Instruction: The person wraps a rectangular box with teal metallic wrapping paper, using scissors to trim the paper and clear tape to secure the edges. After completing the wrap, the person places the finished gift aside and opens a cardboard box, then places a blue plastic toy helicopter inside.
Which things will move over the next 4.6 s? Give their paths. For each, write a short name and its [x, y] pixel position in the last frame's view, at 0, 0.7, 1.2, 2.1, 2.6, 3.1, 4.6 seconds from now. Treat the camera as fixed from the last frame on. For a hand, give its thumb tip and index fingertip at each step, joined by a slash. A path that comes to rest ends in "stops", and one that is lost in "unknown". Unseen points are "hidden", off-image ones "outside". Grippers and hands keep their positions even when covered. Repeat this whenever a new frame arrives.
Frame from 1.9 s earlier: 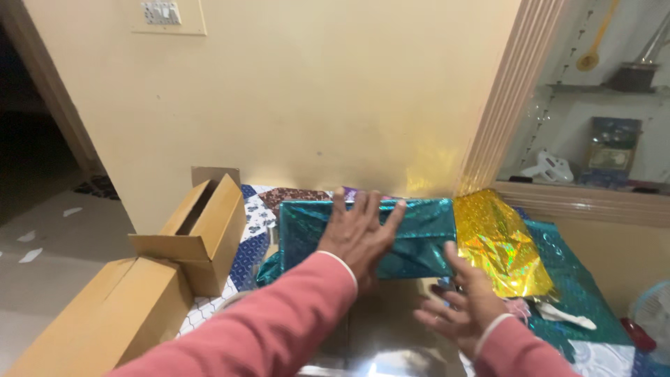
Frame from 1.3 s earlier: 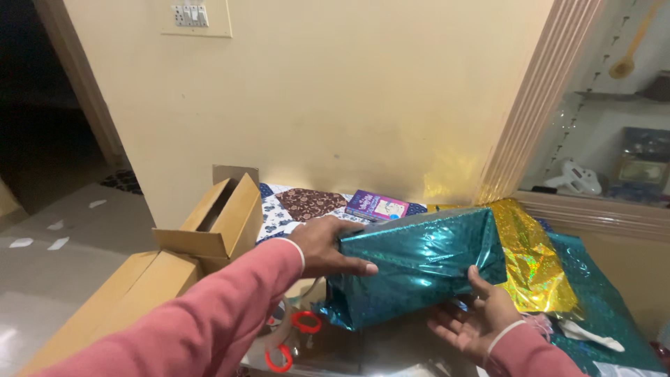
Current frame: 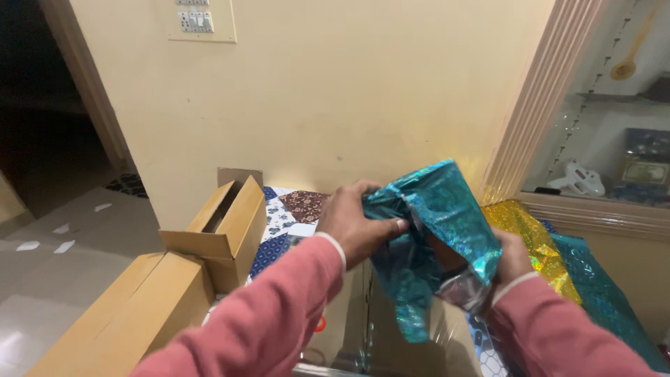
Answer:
box wrapped in teal metallic paper: [431, 241] [383, 261] [382, 264] [405, 262] [401, 265] [397, 263] [410, 245]
left hand: [404, 226]/[383, 195] [381, 287]/[394, 281] [386, 279]/[385, 286] [389, 236]/[390, 221] [391, 227]/[395, 218] [388, 222]/[391, 213] [397, 192]/[396, 185]
right hand: [477, 223]/[449, 226] [414, 160]/[391, 204] [402, 244]/[401, 227] [419, 244]/[430, 218] [421, 242]/[419, 227] [415, 253]/[415, 225] [430, 236]/[464, 200]

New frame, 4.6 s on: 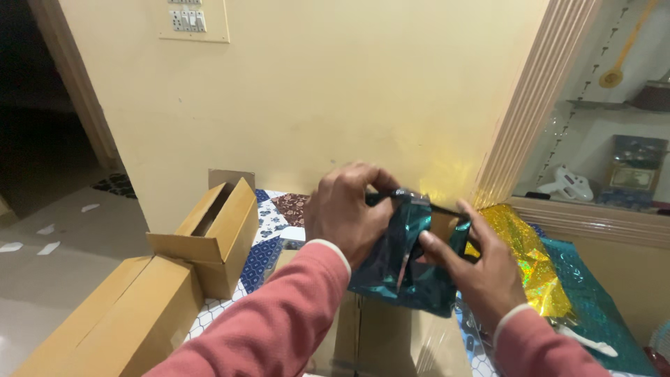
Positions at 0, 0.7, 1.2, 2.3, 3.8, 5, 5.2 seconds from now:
box wrapped in teal metallic paper: [406, 251] [394, 238] [410, 235] [410, 224] [409, 233] [400, 218] [404, 216]
left hand: [393, 199]/[392, 192] [355, 196]/[378, 176] [369, 189]/[389, 176] [392, 164]/[395, 161] [373, 217]/[389, 205] [396, 193]/[363, 178] [398, 189]/[359, 174]
right hand: [425, 243]/[459, 206] [416, 223]/[448, 188] [449, 206]/[431, 206] [398, 215]/[452, 213] [422, 181]/[453, 202] [421, 175]/[435, 195] [492, 179]/[469, 213]

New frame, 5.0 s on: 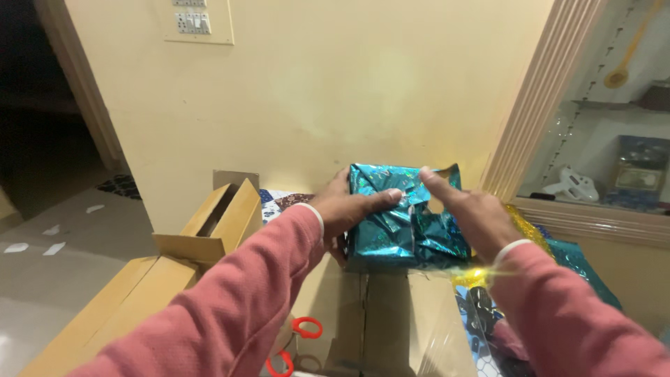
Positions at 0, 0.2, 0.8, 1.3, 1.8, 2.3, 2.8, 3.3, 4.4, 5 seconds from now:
box wrapped in teal metallic paper: [406, 217] [410, 215] [414, 220] [413, 220] [414, 223] [411, 225] [417, 226] [414, 228] [405, 251] [395, 269]
small pink stapler: hidden hidden hidden hidden [533, 254] [417, 195] [419, 199] [418, 206] [502, 248] hidden
left hand: [403, 191]/[369, 177] [404, 188]/[365, 173] [408, 198]/[374, 180] [404, 198]/[363, 181] [406, 196]/[359, 180] [399, 202]/[357, 181] [406, 208]/[362, 187] [410, 187]/[378, 188] [372, 252]/[368, 200] [359, 290]/[350, 215]
right hand: [427, 174]/[441, 194] [500, 178]/[475, 212] [592, 341]/[589, 346] [567, 351]/[566, 355] [551, 273]/[530, 261] [426, 195]/[426, 192] [421, 196]/[462, 182] [418, 206]/[445, 221] [510, 263]/[521, 255] [480, 318]/[489, 324]

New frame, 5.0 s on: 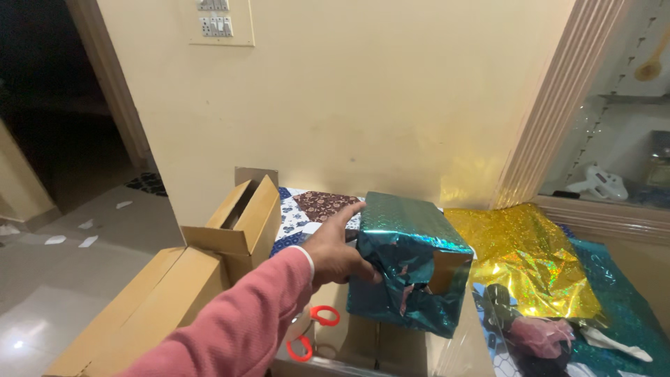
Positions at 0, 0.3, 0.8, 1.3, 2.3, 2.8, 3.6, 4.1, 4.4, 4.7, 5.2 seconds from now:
box wrapped in teal metallic paper: [408, 260] [413, 267] [429, 266] [456, 235] [419, 195] [386, 138] [343, 127] [353, 116] [338, 142] [341, 155] [340, 167]
left hand: [373, 280]/[364, 207] [378, 300]/[358, 224] [405, 290]/[406, 248] [391, 187]/[392, 209] [350, 203]/[352, 217] [370, 216]/[367, 233] [300, 163]/[296, 181] [300, 100]/[301, 117] [323, 131]/[300, 131] [334, 149]/[289, 108] [332, 168]/[312, 123]
right hand: [496, 310]/[505, 317] [485, 292]/[479, 315] [476, 251]/[445, 279] [565, 254]/[504, 249] [516, 217]/[488, 226] [422, 113]/[426, 114] [378, 110]/[378, 120] [407, 138]/[381, 141] [394, 174]/[405, 187] [421, 188]/[419, 193] [448, 200]/[444, 205]

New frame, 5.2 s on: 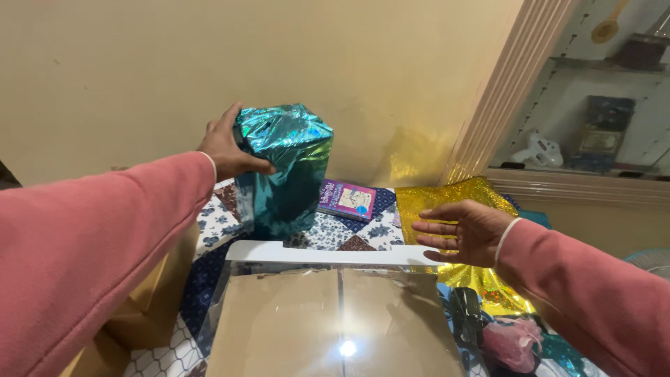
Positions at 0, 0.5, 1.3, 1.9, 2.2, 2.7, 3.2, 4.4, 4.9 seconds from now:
box wrapped in teal metallic paper: [283, 170] [261, 189] [267, 196] stops
long brown cardboard box: [99, 358] [99, 358] [99, 358] [99, 358] outside [98, 376] [113, 375] outside [402, 237]
left hand: [270, 173]/[235, 105] [232, 192]/[240, 137] [206, 279]/[193, 242] outside outside outside outside unknown
right hand: [431, 214]/[424, 216] [420, 230]/[415, 232] [419, 295]/[412, 294] [323, 375]/[315, 367] [333, 321]/[337, 314] outside/[271, 336] outside/[248, 366] [333, 342]/[356, 281] [527, 313]/[554, 245]

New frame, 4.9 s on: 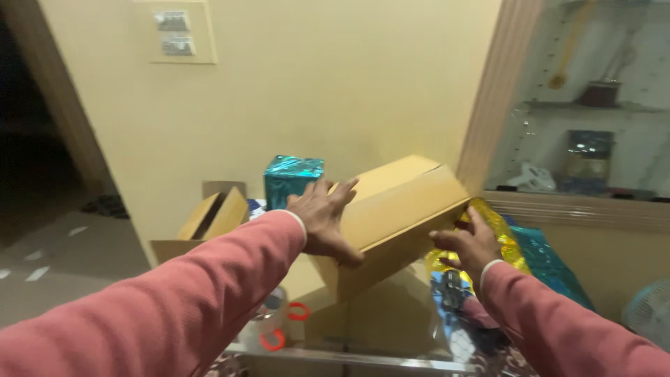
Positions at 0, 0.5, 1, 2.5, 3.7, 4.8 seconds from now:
long brown cardboard box: [387, 223] [385, 256] [377, 246] [376, 247] [370, 245] [370, 243]
left hand: [355, 263]/[353, 178] [339, 273]/[359, 217] [335, 247]/[335, 243] [346, 247]/[339, 245] [344, 249]/[343, 245] [296, 219]/[298, 203]
right hand: [436, 235]/[462, 204] [447, 261]/[450, 234] [438, 263]/[433, 248] [430, 247]/[423, 238] [408, 248]/[405, 244] [431, 238]/[441, 203]

